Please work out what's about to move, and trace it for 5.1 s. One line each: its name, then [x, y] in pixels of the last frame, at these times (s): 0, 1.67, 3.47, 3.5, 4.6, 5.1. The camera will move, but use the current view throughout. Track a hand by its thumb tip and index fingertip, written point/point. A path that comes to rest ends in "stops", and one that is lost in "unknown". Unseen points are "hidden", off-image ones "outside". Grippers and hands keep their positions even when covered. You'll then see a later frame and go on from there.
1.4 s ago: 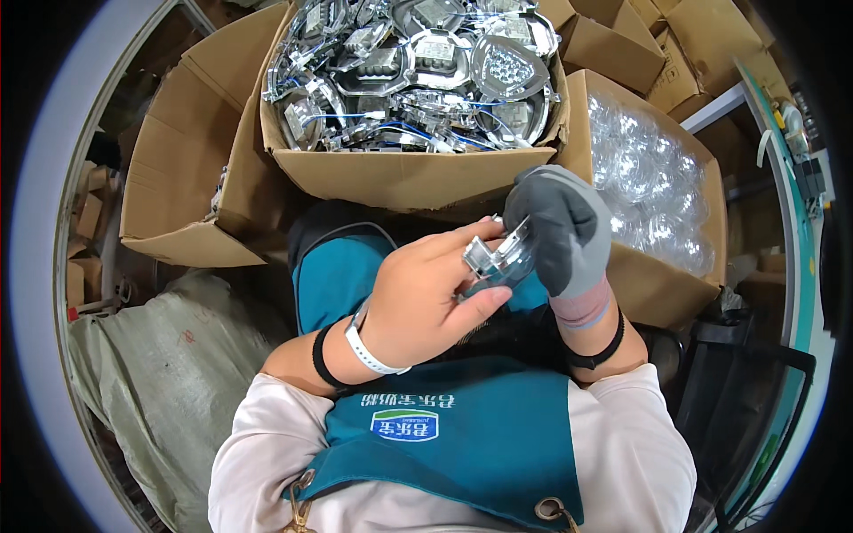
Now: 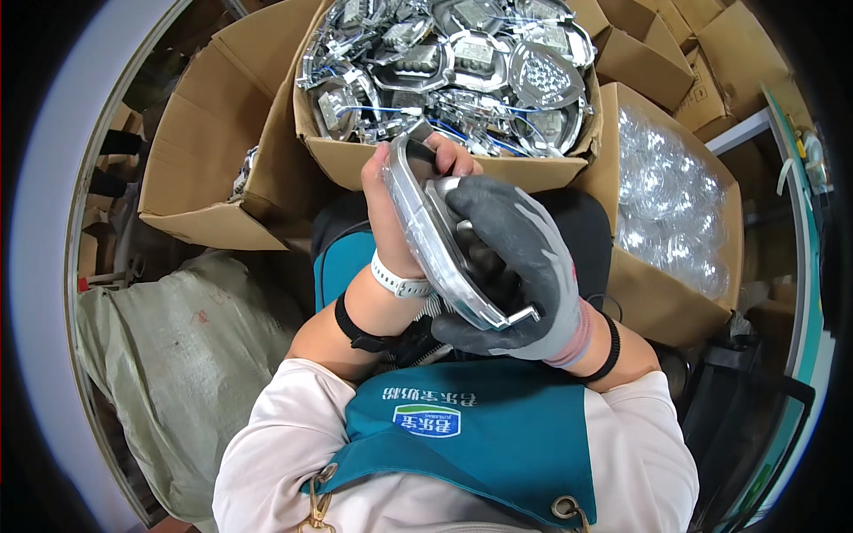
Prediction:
chrome lamp housing: [544, 76] [544, 76] [419, 49] [413, 55] [481, 87] [531, 138]
clear plastic lamp cover: hidden hidden [459, 53] [452, 56] [504, 65] [540, 129]
left hand: [378, 142]/[436, 162] [725, 412]/[777, 327] [376, 54]/[398, 21] [375, 57]/[401, 21] [494, 118]/[475, 42] [533, 155]/[523, 118]

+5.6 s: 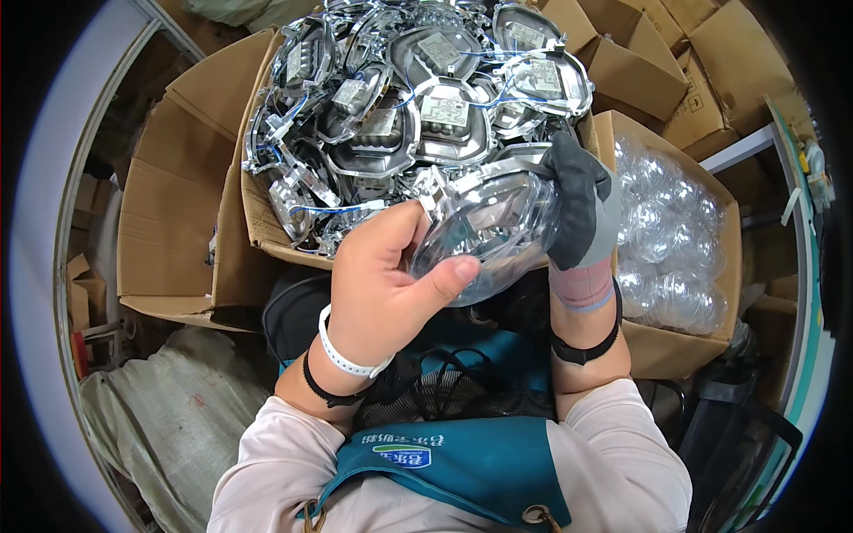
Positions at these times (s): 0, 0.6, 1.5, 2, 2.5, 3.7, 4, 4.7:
chrome lamp housing: [480, 220] [414, 155] [205, 227] hidden hidden hidden hidden hidden
clear plastic lamp cover: [488, 240] [416, 152] [197, 217] hidden hidden hidden hidden hidden
chrome lamp housing: [451, 194] [451, 194] [451, 194] [451, 194] [460, 196] [473, 149] [413, 186] [411, 212]
clear plastic lamp cover: hidden hidden hidden hidden [673, 210] [515, 144] [456, 185] [480, 205]
left hand: [480, 267]/[424, 261] [313, 162]/[367, 139] [126, 249]/[171, 204] [191, 211]/[187, 218] [446, 224]/[448, 203] [525, 233]/[436, 102] [351, 240]/[372, 122] [422, 354]/[404, 120]
right hand: [553, 145]/[529, 149] [413, 253]/[433, 182] [557, 277]/[598, 172] [640, 210]/[662, 197] [648, 214]/[681, 193] [527, 247]/[520, 95] [399, 243]/[470, 99] [449, 345]/[488, 150]

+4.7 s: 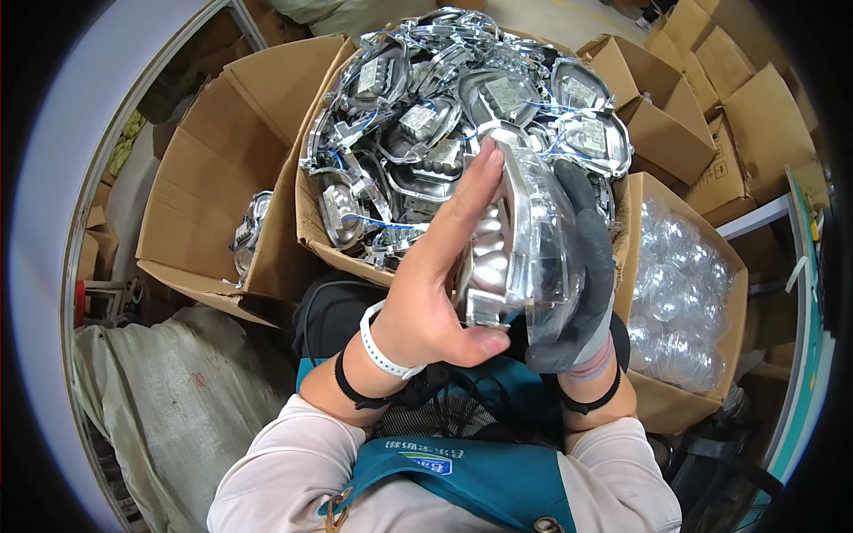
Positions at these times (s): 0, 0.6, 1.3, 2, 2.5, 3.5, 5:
chrome lamp housing: [493, 243] [554, 296] [541, 256] [484, 200] [529, 234] [277, 245] hidden
clear plastic lamp cover: [549, 247] [576, 314] [552, 273] [486, 203] [530, 244] [271, 261] hidden
left hand: [498, 359]/[494, 162] [574, 336]/[553, 235] [527, 309]/[503, 279] [373, 197]/[407, 165] [395, 195]/[460, 174] [309, 187]/[306, 200] [482, 247]/[500, 236]
right hand: [495, 362]/[568, 206] [607, 255]/[596, 233] [614, 207]/[594, 201] [485, 280]/[526, 205] [549, 315]/[579, 219] [644, 238]/[662, 210] [719, 273]/[707, 238]

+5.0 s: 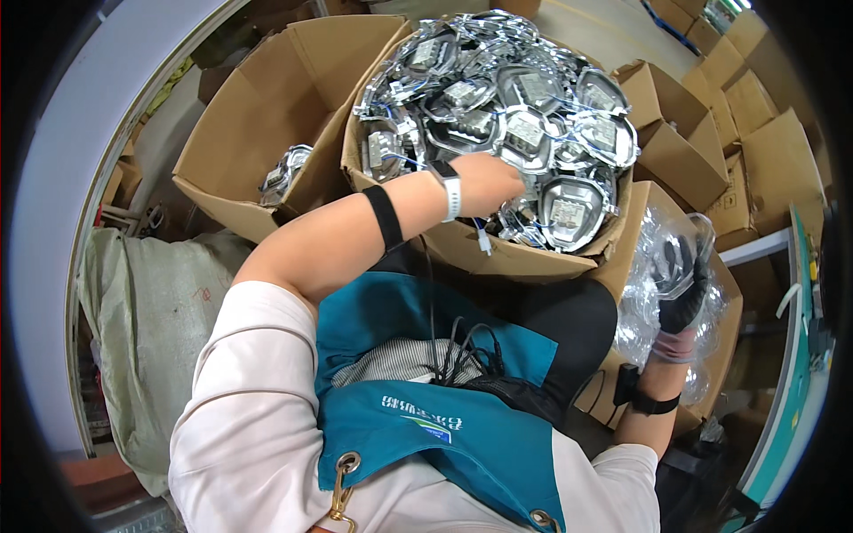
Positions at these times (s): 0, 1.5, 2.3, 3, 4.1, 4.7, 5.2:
chrome lamp housing: [517, 203] [405, 181] [446, 145] [472, 152] [539, 208] [504, 148] [487, 145]
clear plastic lamp cover: [682, 256] [613, 154] [477, 176] [520, 175] [541, 220] [503, 149] [487, 147]
left hand: [497, 200]/[513, 194] [364, 135]/[396, 115] [429, 137]/[462, 100] [473, 220]/[475, 109] [514, 241]/[515, 206] [417, 126]/[449, 118] [405, 106]/[427, 94]
right hand: [706, 263]/[699, 237] [613, 148]/[650, 133] [442, 256]/[499, 142] [486, 272]/[522, 141] [585, 174]/[566, 177] [502, 188]/[522, 145] [496, 212]/[517, 166]

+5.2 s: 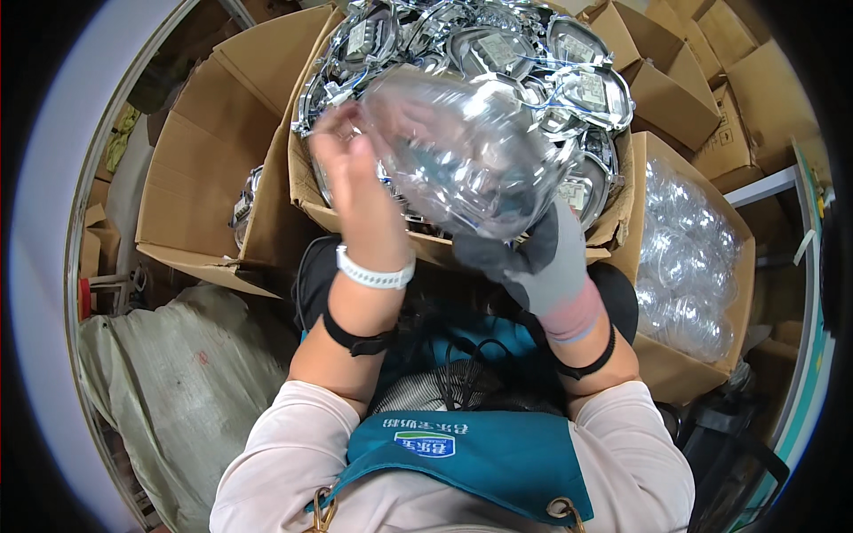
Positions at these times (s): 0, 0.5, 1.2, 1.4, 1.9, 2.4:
chrome lamp housing: [453, 153] [485, 247] [233, 163] [141, 189] hidden hidden
clear plastic lamp cover: [453, 156] [472, 261] [233, 166] [135, 187] hidden hidden
left hand: [328, 127]/[359, 96] [422, 231]/[421, 180] [165, 185]/[188, 159] [142, 187]/[145, 195] [342, 125]/[330, 89] [399, 81]/[390, 65]
right hand: [482, 251]/[500, 174] [473, 309]/[476, 200] [639, 196]/[668, 160] [645, 241]/[669, 231] [626, 222]/[640, 208] [656, 218]/[690, 199]

